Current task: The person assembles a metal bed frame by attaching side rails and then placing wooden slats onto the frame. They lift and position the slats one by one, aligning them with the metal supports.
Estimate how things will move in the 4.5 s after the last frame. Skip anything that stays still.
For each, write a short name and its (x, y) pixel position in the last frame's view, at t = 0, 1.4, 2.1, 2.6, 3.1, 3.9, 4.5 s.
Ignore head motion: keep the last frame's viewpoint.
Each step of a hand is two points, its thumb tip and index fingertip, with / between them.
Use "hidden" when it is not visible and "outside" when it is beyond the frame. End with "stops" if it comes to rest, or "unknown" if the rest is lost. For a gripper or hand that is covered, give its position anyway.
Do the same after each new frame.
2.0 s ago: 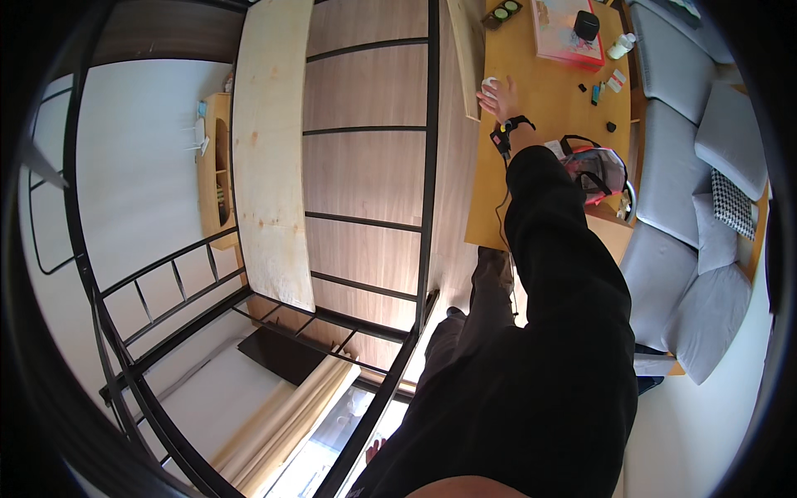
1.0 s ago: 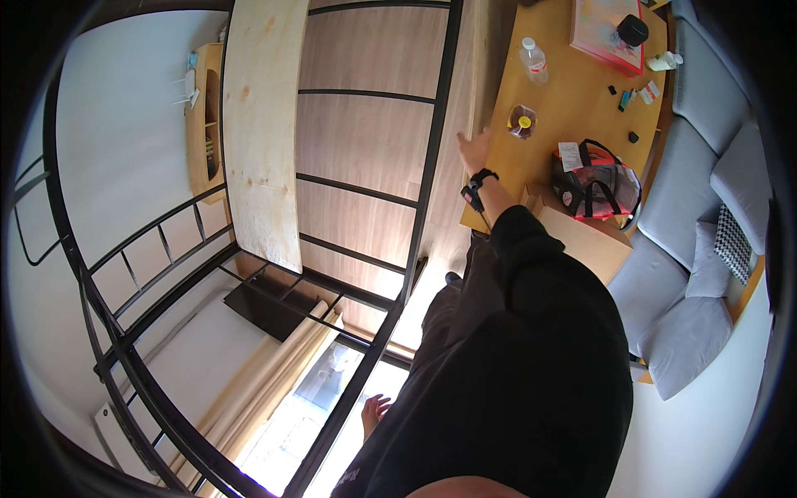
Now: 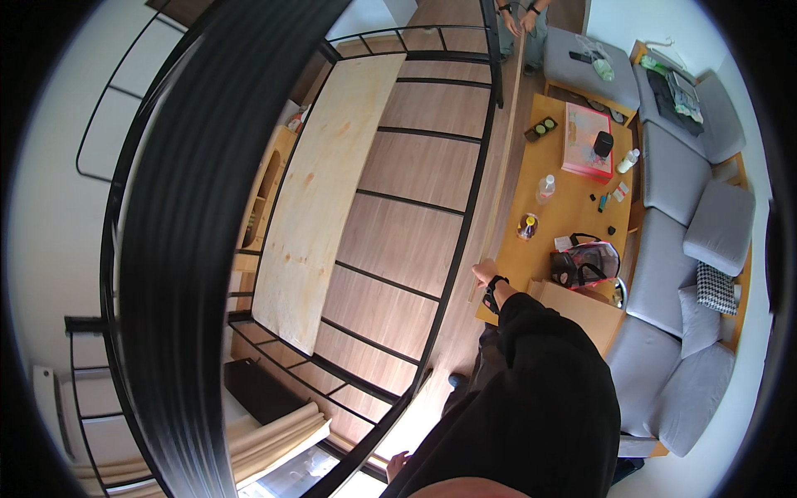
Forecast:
long plywood bed board: (504, 181) (403, 376) outside outside outside stops
left hand: (412, 458)/(408, 451) (395, 441)/(397, 432) (388, 453)/(379, 445) (402, 458)/(397, 458) (394, 468)/(390, 466) stops
right hand: (475, 267)/(477, 270) (392, 356)/(399, 358) (378, 453)/(385, 455) (371, 473)/(374, 471) (355, 481)/(366, 482) stops

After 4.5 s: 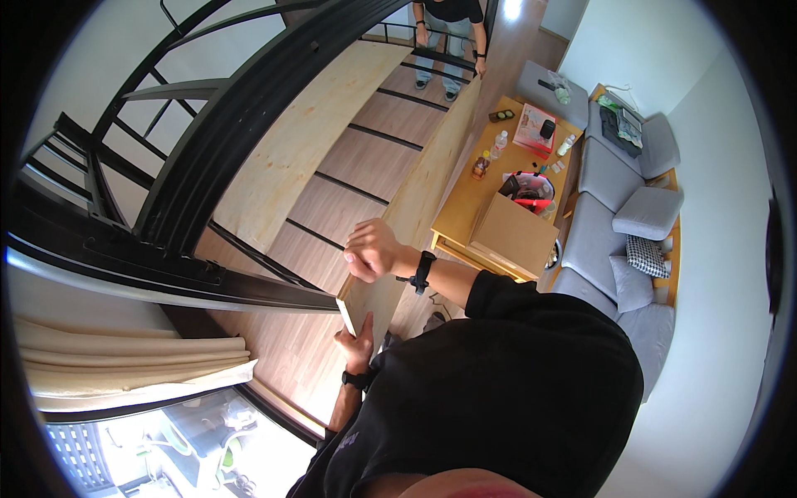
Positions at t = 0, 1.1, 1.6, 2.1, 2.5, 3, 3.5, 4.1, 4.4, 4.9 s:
long plywood bed board: (426, 187) (401, 198) (384, 186) (384, 209) (383, 200) (385, 206) (391, 211) (369, 175) (329, 177) (330, 179)
left hand: (370, 315)/(363, 315) (343, 349)/(336, 346) (336, 352)/(330, 350) (358, 346)/(342, 342) (368, 327)/(352, 324) (358, 293)/(355, 293) (386, 340)/(390, 342) (264, 263)/(274, 262) (282, 237)/(278, 241) (284, 229)/(277, 233)
right hand: (352, 257)/(364, 261) (295, 309)/(320, 311) (331, 272)/(322, 280) (427, 285)/(428, 293) (411, 291)/(406, 305) (438, 278)/(426, 288) (444, 272)/(431, 283) (426, 254)/(419, 266) (424, 261)/(422, 271) (437, 333)/(436, 335)

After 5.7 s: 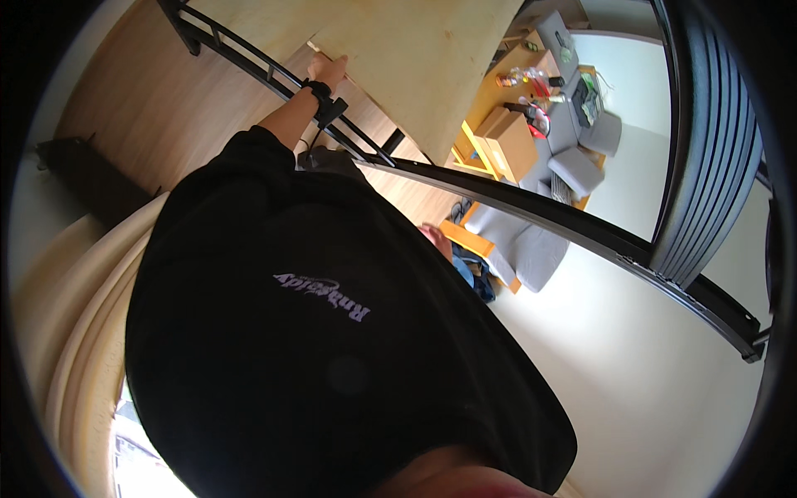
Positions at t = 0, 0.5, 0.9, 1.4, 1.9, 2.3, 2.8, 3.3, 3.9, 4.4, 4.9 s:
long plywood bed board: (430, 44) (426, 54) (415, 54) (395, 61) (410, 74) (418, 46) (403, 49) (389, 50) (409, 42) (405, 44) (374, 59)
left hand: (345, 57)/(340, 59) (359, 68)/(350, 71) (353, 77)/(345, 78) (307, 68)/(312, 72) (294, 55)/(293, 67) (248, 21)/(248, 35) (265, 65)/(275, 72) (296, 99)/(289, 90) (292, 59)/(279, 52) (296, 60)/(292, 46) (308, 42)/(293, 34)
right hand: (436, 224)/(424, 218) (456, 121)/(446, 119) (464, 123)/(465, 126) (473, 152)/(466, 162) (455, 128)/(437, 132) (425, 111)/(403, 114) (418, 131)/(397, 139) (420, 135)/(403, 142) (399, 134)/(383, 149) (387, 122)/(381, 124) (406, 169)/(398, 166)

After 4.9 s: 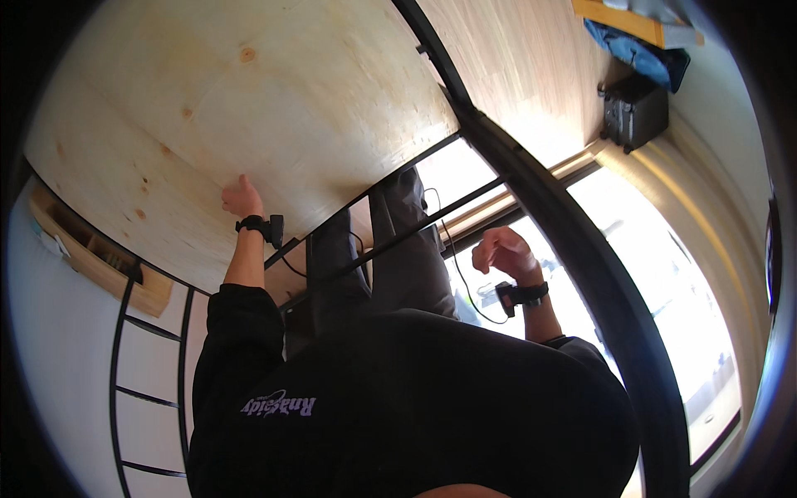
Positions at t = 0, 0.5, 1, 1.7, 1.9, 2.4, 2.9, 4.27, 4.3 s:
long plywood bed board: (268, 75) (261, 74) (272, 87) outside stops
left hand: (242, 175)/(232, 189) (225, 164)/(235, 173) (238, 172)/(235, 180) (264, 187)/(234, 174) (262, 190)/(240, 175) (246, 234)/(240, 228) (270, 171)/(250, 163) (272, 169)/(259, 162) (273, 169)/(260, 162)
right hand: (497, 229)/(486, 254) (414, 148)/(424, 149) (409, 137)/(425, 137) (477, 177)/(473, 175) (479, 197)/(477, 204) (401, 163)/(403, 166) (255, 145)/(250, 126) (210, 132)/(182, 118) (212, 132)/(184, 118)

